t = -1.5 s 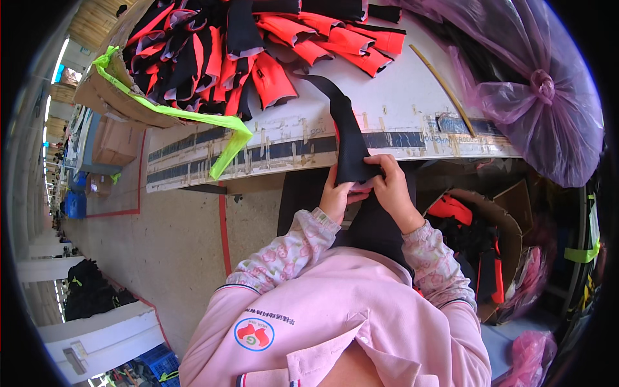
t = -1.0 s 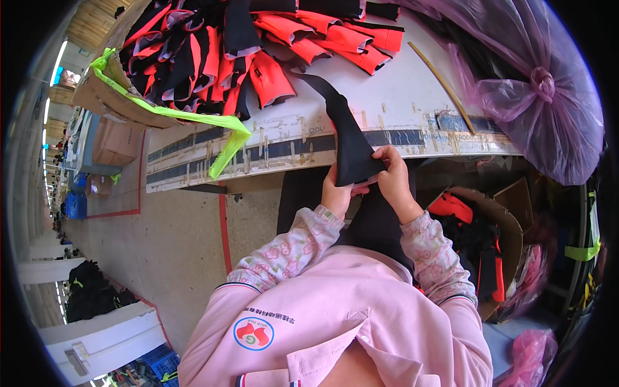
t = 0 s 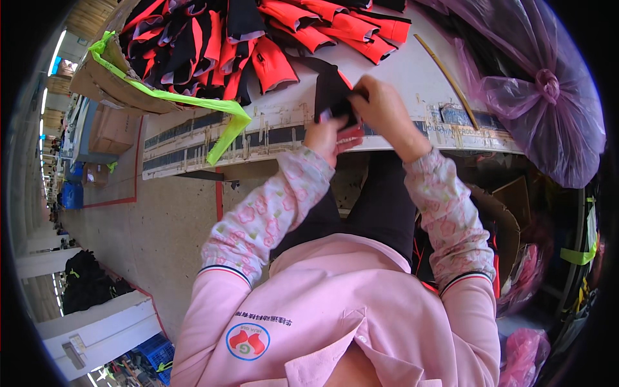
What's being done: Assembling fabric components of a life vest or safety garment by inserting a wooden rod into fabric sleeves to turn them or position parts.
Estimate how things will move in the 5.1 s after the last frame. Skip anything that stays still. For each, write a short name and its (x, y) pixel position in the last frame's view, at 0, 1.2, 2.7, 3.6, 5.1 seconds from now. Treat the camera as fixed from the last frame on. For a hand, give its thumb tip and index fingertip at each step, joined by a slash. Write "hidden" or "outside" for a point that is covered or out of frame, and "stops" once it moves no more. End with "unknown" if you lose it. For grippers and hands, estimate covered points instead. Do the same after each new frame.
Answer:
black and neon-red fabric pouch with strap: (333, 95) (339, 117) (347, 120) (348, 122) (345, 125)
wooden rod: (448, 78) (448, 78) (448, 78) (441, 69) (371, 173)
left hand: (345, 114)/(349, 110) (346, 148)/(347, 138) (350, 154)/(359, 152) (348, 153)/(359, 152) (363, 163)/(369, 165)
right hand: (354, 99)/(360, 96) (354, 147)/(359, 113) (375, 158)/(363, 127) (465, 112)/(467, 104) (380, 178)/(378, 192)

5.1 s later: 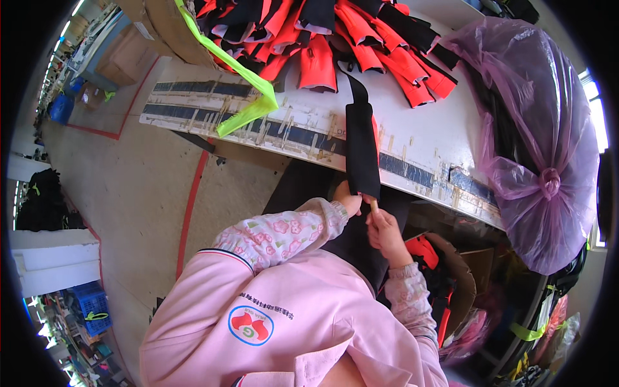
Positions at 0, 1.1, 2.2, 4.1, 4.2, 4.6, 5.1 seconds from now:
black and neon-red fabric pouch with strap: (363, 150) (375, 154) (371, 149) (372, 127) (373, 127) (374, 127) (383, 141)
wooden rod: (373, 204) (375, 208) (368, 206) (458, 160) stops
dark gray foam insert: hidden hidden hidden (476, 189) (463, 200) (410, 210) (373, 189)
left hand: (365, 191)/(370, 194) (365, 188)/(371, 190) (365, 188)/(366, 186) (363, 162)/(370, 164) (366, 162)/(372, 164) (366, 168)/(371, 171) (371, 168)/(381, 167)
right hand: (378, 210)/(371, 223) (375, 225)/(365, 235) (372, 225)/(361, 234) (510, 222)/(524, 216) (496, 236)/(510, 230) (400, 253)/(392, 246) (387, 199)/(388, 178)

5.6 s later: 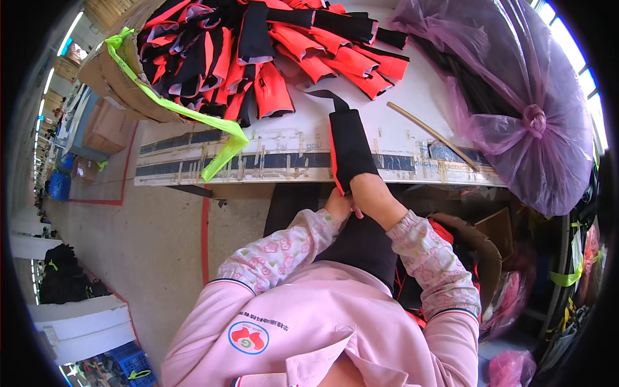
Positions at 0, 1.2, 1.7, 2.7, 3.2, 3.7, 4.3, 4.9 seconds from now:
black and neon-red fabric pouch with strap: (350, 149) (352, 149) (348, 149) (334, 142) (334, 140) (328, 147) (320, 147) (364, 182)
left hand: (360, 195)/(365, 193) (342, 188)/(347, 182) (343, 194)/(347, 194) (332, 185)/(339, 183) (327, 179)/(336, 186) (336, 186)/(338, 198) (332, 186)/(337, 194) (339, 156)/(356, 151)
right hand: (359, 200)/(361, 201) (339, 199)/(339, 198) (332, 197)/(331, 204) (343, 195)/(334, 174) (338, 195)/(333, 175) (311, 151)/(320, 122) (347, 197)/(341, 178) (394, 218)/(393, 196)

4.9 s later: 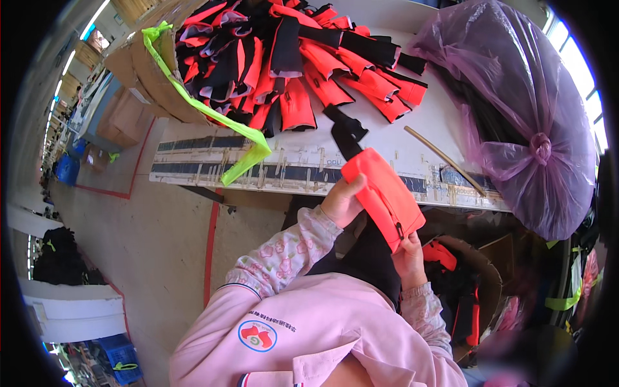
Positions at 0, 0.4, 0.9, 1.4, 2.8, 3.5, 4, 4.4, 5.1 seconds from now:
black and neon-red fabric pouch with strap: (383, 197) (396, 208) (496, 324) (461, 313) stops
wooden rod: (447, 159) (447, 159) (447, 159) (447, 159) (447, 159) (447, 159) (447, 159) (444, 156) (386, 240)
black and neon-red fabric pouch with strap: (285, 46) (285, 46) (290, 48) (324, 77) (358, 173) (355, 171) (361, 172) (362, 173) (367, 174)
left hand: (358, 173)/(374, 170) (386, 199)/(393, 190) (277, 76)/(258, 62) (332, 116)/(329, 120) (351, 205)/(359, 205) (352, 201)/(355, 194) (356, 202)/(362, 197) (360, 202)/(369, 205) (365, 203)/(373, 205)
right hand: (404, 235)/(404, 215) (412, 245)/(414, 227) (514, 331)/(516, 324) (457, 249)/(464, 230) (373, 209)/(374, 188) (365, 201)/(359, 172) (431, 179)/(430, 164) (462, 198)/(463, 197) (403, 276)/(398, 281)

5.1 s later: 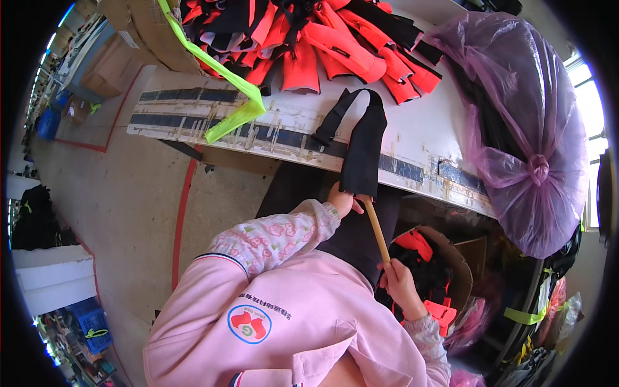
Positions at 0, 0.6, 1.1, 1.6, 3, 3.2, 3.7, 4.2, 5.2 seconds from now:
wooden rod: (375, 224) (366, 198) (365, 215) (366, 202) (454, 136) stops
black and neon-red fabric pouch with strap: (364, 152) (355, 148) (361, 151) (370, 153) (352, 140) (351, 138) (353, 137) (349, 131) (369, 136)
dark gray foam insert: hidden hidden hidden hidden hidden hidden (482, 123) (488, 106) (372, 209)
left hand: (358, 182)/(366, 185) (357, 183)/(364, 187) (359, 183)/(364, 191) (363, 184)/(368, 192) (351, 173)/(361, 182) (349, 170)/(358, 179) (352, 168)/(360, 178) (348, 165)/(359, 173) (371, 170)/(379, 166)
right hand: (388, 264)/(382, 269) (370, 200)/(362, 210) (366, 238)/(356, 244) (364, 212)/(355, 219) (496, 149)/(508, 140) (489, 147)/(493, 134) (485, 145)/(496, 134) (492, 136)/(493, 128) (396, 191)/(391, 180)

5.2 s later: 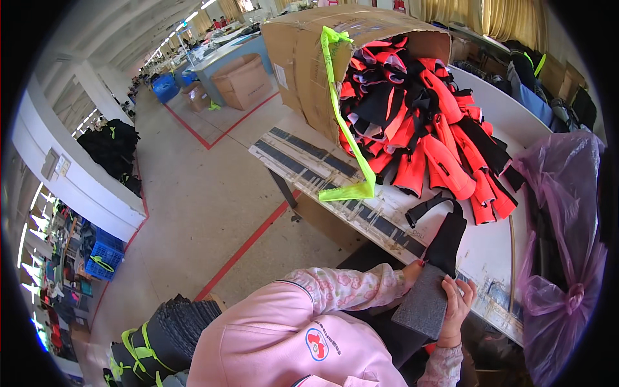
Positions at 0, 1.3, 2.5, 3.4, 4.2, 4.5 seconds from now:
black and neon-red fabric pouch with strap: (445, 245) (446, 262) (441, 257) (440, 246) (435, 242) (433, 254)
left hand: (436, 273)/(444, 272) (422, 291)/(427, 288) (424, 291)/(428, 289) (429, 276)/(430, 287) (416, 266)/(417, 274) (412, 279)/(412, 281)
right hand: (448, 294)/(448, 284) (420, 297)/(427, 290) (413, 291)/(416, 295) (432, 283)/(434, 263) (414, 282)/(425, 262) (431, 236)/(452, 222)

